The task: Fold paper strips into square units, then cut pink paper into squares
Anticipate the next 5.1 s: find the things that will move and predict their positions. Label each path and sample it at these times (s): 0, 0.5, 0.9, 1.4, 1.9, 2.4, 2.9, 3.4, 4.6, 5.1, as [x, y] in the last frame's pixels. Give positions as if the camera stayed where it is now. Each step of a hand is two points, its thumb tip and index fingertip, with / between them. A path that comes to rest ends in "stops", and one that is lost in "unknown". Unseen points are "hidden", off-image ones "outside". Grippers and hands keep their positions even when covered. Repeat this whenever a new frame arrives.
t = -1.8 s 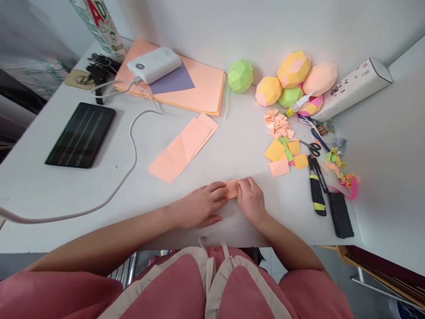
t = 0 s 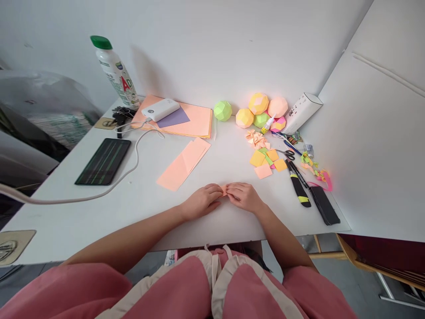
small folded peach paper: [224, 190] [220, 197] [218, 197] [222, 200] [219, 204] [228, 200] [224, 190] [223, 189] [255, 170] [255, 170]
peach paper strip: [181, 164] [181, 164] [181, 164] [181, 164] [181, 164] [181, 164] [181, 164] [181, 164] [183, 163] [198, 173]
peach paper strip: [187, 166] [187, 166] [187, 166] [187, 166] [187, 166] [187, 166] [187, 166] [187, 166] [188, 164] [200, 175]
left hand: [221, 201]/[225, 199] [219, 196]/[215, 200] [214, 190]/[208, 195] [218, 191]/[213, 195] [219, 192]/[214, 194] [216, 189]/[213, 192] [222, 194]/[220, 196] [221, 196]/[217, 199] [208, 181]/[206, 175] [203, 180]/[201, 174]
right hand: [230, 194]/[225, 196] [223, 195]/[221, 198] [239, 184]/[238, 187] [224, 192]/[224, 193] [221, 195]/[223, 196] [231, 193]/[234, 194] [222, 196]/[224, 184] [224, 197]/[226, 183] [244, 172]/[246, 173] [231, 185]/[228, 183]

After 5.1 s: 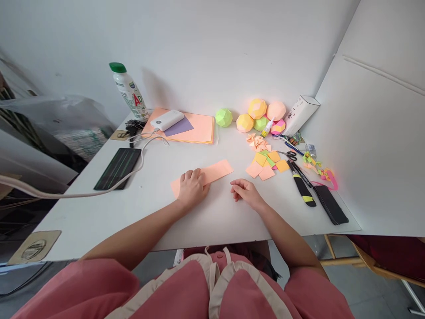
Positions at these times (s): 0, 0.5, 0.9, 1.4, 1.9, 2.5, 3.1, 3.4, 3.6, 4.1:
peach paper strip: [202, 177] [221, 188] [219, 194] [235, 189] [228, 191] [228, 191] [228, 192] [224, 191] [224, 191] [223, 186]
peach paper strip: [204, 179] [221, 189] [216, 192] [214, 183] [203, 189] [197, 187] [186, 188] stops
left hand: [207, 183]/[205, 178] [217, 192]/[221, 193] [208, 177]/[209, 168] [204, 177]/[202, 169] [207, 184]/[205, 169] [210, 191]/[208, 176] [208, 197]/[212, 181] [218, 214]/[229, 199] [220, 212]/[226, 203] [218, 213]/[228, 198]
right hand: [233, 186]/[231, 185] [223, 201]/[219, 188] [222, 208]/[214, 194] [238, 189]/[232, 187] [230, 200]/[227, 194] [230, 200]/[226, 194] [230, 199]/[226, 195] [228, 200]/[223, 194] [228, 216]/[220, 197] [230, 208]/[220, 194]

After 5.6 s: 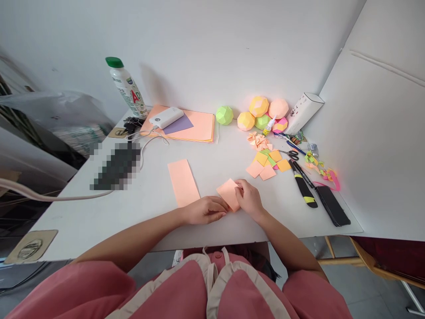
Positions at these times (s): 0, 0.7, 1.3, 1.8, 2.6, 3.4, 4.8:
left hand: [225, 215]/[230, 218] [225, 220]/[231, 207] [227, 219]/[228, 205] stops

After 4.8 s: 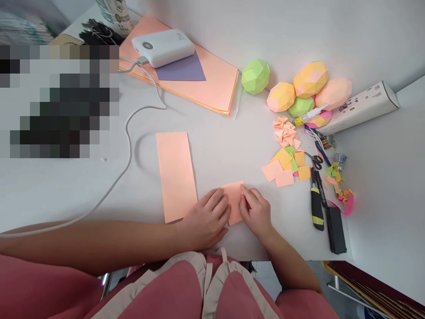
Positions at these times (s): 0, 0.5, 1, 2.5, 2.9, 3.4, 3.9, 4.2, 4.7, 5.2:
peach paper strip: [233, 202] [236, 201] [239, 195] [240, 200] [240, 201] [240, 201] [239, 203] [239, 206] [237, 201] [236, 199]
left hand: [228, 227]/[229, 207] [227, 204]/[223, 208] [243, 215]/[235, 203] [237, 222]/[233, 195] [236, 221]/[234, 195] [237, 222]/[233, 195] [236, 223]/[234, 195] [237, 223]/[236, 196] [231, 223]/[226, 205] [221, 206]/[223, 207]
right hand: [246, 196]/[240, 185] [245, 196]/[239, 184] [243, 195]/[239, 184] [252, 212]/[260, 194] [233, 216]/[245, 182] [237, 216]/[248, 180] [256, 206]/[257, 180] [243, 220]/[240, 197] [246, 213]/[238, 206] [244, 206]/[240, 197]

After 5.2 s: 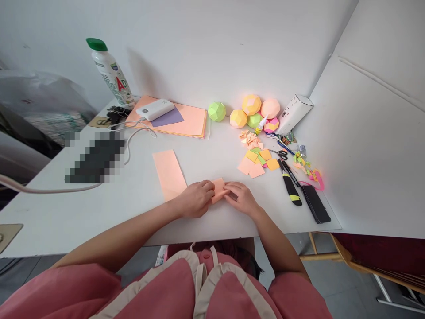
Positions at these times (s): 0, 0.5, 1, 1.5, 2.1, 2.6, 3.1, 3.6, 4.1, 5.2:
left hand: [208, 199]/[210, 200] [213, 193]/[212, 197] [213, 194]/[209, 199] [209, 194]/[206, 202] [210, 195]/[205, 202] [210, 194]/[206, 202] [211, 193]/[209, 199] [211, 189]/[209, 195] [209, 188]/[202, 196] [209, 186]/[210, 192]
right hand: [225, 194]/[220, 188] [226, 193]/[224, 188] [223, 179]/[222, 184] stops

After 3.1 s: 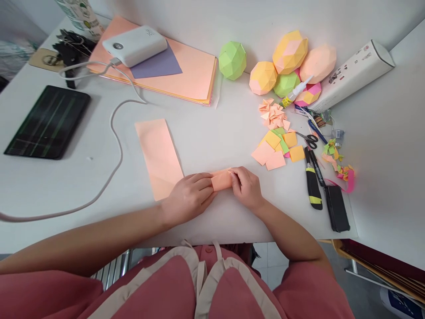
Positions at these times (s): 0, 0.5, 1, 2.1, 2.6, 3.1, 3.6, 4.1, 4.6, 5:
left hand: [215, 190]/[212, 196] [215, 185]/[212, 192] [213, 184]/[203, 193] [213, 182]/[214, 187] [209, 181]/[215, 182] [223, 212]/[228, 192] [224, 214]/[225, 192] stops

